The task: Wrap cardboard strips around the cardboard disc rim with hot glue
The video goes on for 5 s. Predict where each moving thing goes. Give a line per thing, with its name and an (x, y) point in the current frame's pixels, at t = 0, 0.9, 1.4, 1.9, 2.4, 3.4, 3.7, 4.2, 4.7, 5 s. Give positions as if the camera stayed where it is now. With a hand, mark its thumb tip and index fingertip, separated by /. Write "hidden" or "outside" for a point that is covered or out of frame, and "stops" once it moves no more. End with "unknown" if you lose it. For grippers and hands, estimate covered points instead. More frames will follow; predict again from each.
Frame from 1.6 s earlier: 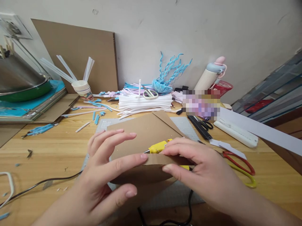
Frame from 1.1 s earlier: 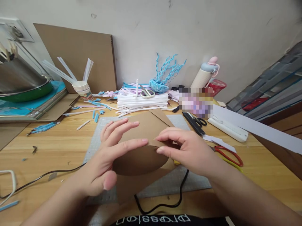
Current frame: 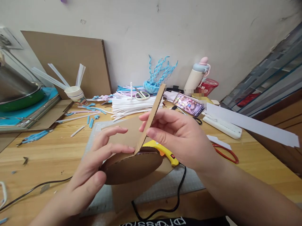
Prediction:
round cardboard disc assembly: (132, 167) (132, 171) (130, 171) (128, 166) (127, 166) (120, 170) (120, 171) (121, 170) (123, 168) (124, 168)
narrow cardboard strip: (151, 118) (132, 121) (127, 121) (110, 116) (120, 118) (133, 113) (134, 112) (132, 112) (129, 112) (127, 112)
yellow hot glue gun: (163, 149) (163, 149) (163, 149) (160, 138) (179, 133) (175, 155) (174, 155) (178, 153) (182, 152) (181, 151)
left hand: (107, 176)/(132, 153) (126, 155)/(125, 140) (126, 155)/(128, 148) (118, 152)/(120, 148) (118, 152)/(122, 147) (123, 156)/(122, 153) (124, 155)/(121, 152) (122, 155)/(121, 152) stops
right hand: (143, 131)/(140, 121) (124, 143)/(131, 130) (158, 128)/(169, 141) (165, 149)/(165, 147) (191, 145)/(176, 147) (173, 170)/(168, 168) (172, 169)/(170, 173) (172, 165)/(172, 172) (178, 166)/(177, 172) (176, 159)/(178, 169)

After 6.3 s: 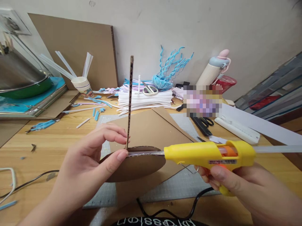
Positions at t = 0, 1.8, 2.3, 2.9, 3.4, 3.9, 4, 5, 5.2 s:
narrow cardboard strip: (130, 102) (117, 99) (118, 99) (121, 108) (119, 107) (115, 106) stops
yellow hot glue gun: (215, 157) hidden (215, 160) (211, 137) (179, 134) (172, 135) (172, 135) (179, 134) (182, 135)
left hand: (124, 147)/(128, 142) (121, 143)/(124, 140) (121, 145)/(122, 141) (122, 145)/(124, 142) (122, 145)/(125, 144) (123, 148)/(126, 146) stops

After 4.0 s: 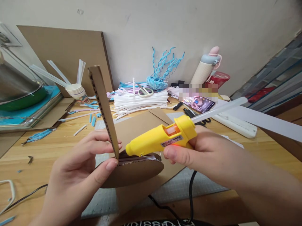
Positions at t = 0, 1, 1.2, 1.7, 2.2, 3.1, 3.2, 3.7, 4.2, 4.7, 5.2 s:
yellow hot glue gun: (165, 138) (172, 137) (175, 137) (181, 137) (186, 137) (193, 140) (193, 140) (192, 139) (195, 140) (198, 142) (199, 142)
left hand: (116, 156)/(119, 154) (115, 156)/(119, 154) (115, 156)/(119, 155) (116, 154)/(118, 152) (115, 153)/(117, 151) (115, 151)/(118, 151) (115, 152)/(118, 151) (115, 151)/(118, 151) (115, 153)/(117, 151) (119, 155)/(114, 139) (112, 153)/(116, 151)
right hand: (157, 149)/(170, 164) (161, 153)/(179, 163) (163, 151)/(183, 165) (174, 149)/(188, 166) (174, 146)/(190, 163) (187, 148)/(185, 157) (186, 147)/(189, 160) (185, 145)/(184, 157) (190, 147)/(204, 167) (195, 149)/(209, 169) (197, 149)/(199, 166)

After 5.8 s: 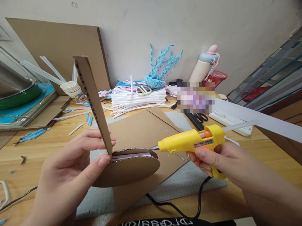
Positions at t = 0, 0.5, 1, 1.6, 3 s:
round cardboard disc assembly: (125, 170) (125, 170) (125, 170) (126, 169) (127, 181)
narrow cardboard strip: (95, 105) (94, 105) (92, 105) (91, 105) (152, 141)
left hand: (107, 153)/(109, 150) (107, 153)/(109, 149) (106, 152)/(111, 149) (108, 151)/(112, 148) (124, 173)/(124, 166)
right hand: (193, 147)/(194, 164) (194, 148)/(197, 164) (195, 150)/(202, 168) (194, 151)/(200, 168) unknown

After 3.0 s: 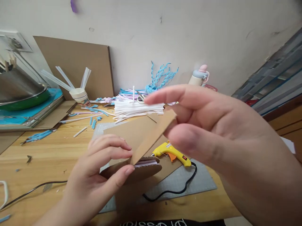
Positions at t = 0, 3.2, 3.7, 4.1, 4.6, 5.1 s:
round cardboard disc assembly: (133, 171) (133, 177) (141, 167) (145, 166) (147, 167) (156, 158)
narrow cardboard strip: (153, 137) (146, 202) (159, 197) (157, 200) (161, 199) (165, 197)
left hand: (130, 165)/(131, 159) (105, 188)/(112, 185) (125, 207)/(122, 160) (117, 196)/(118, 170) unknown
right hand: (156, 127)/(153, 108) (159, 176)/(155, 170) (174, 164)/(165, 163) (176, 167)/(171, 164) (175, 167)/(171, 163) (179, 163)/(181, 160)

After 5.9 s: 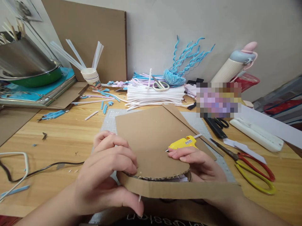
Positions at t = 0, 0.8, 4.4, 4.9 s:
round cardboard disc assembly: (153, 164) (154, 160) hidden (145, 168)
narrow cardboard strip: (175, 190) (178, 169) hidden (151, 190)
left hand: (150, 214)/(134, 175) (148, 178)/(137, 156) unknown
right hand: (185, 172)/(184, 163) (176, 163)/(172, 155) unknown

